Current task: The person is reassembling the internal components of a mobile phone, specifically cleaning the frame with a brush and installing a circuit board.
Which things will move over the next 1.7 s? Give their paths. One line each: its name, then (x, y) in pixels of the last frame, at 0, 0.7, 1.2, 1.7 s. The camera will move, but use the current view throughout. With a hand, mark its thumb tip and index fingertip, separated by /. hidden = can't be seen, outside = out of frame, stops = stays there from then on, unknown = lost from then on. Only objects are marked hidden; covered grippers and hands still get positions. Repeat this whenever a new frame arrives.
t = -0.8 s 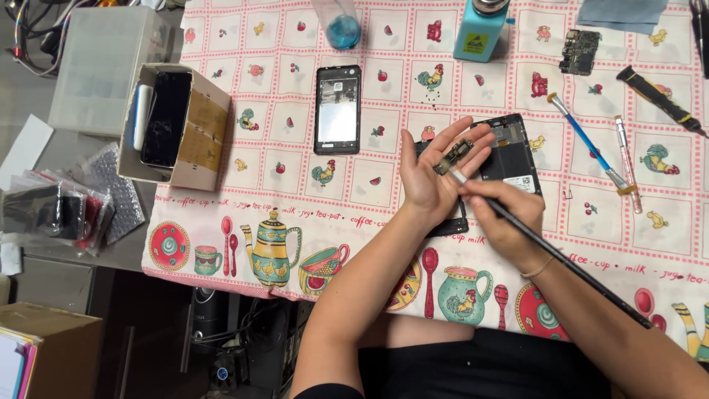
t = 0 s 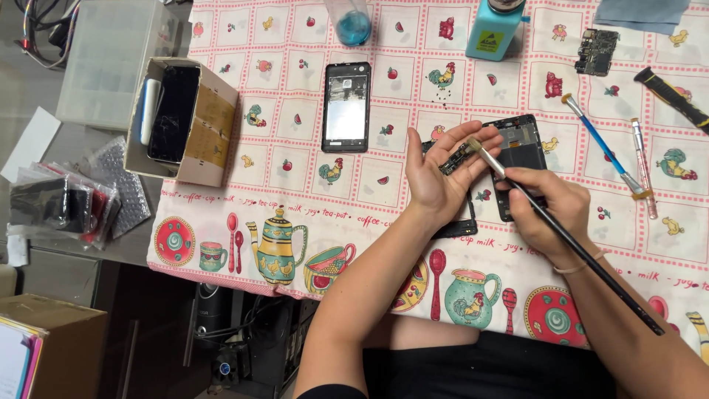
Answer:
long black-handled brush: (568, 239) (548, 250) (539, 250) (553, 242)
right hand: (515, 187)/(510, 171) (489, 207)/(473, 195) (487, 206)/(470, 197) (503, 193)/(487, 181)

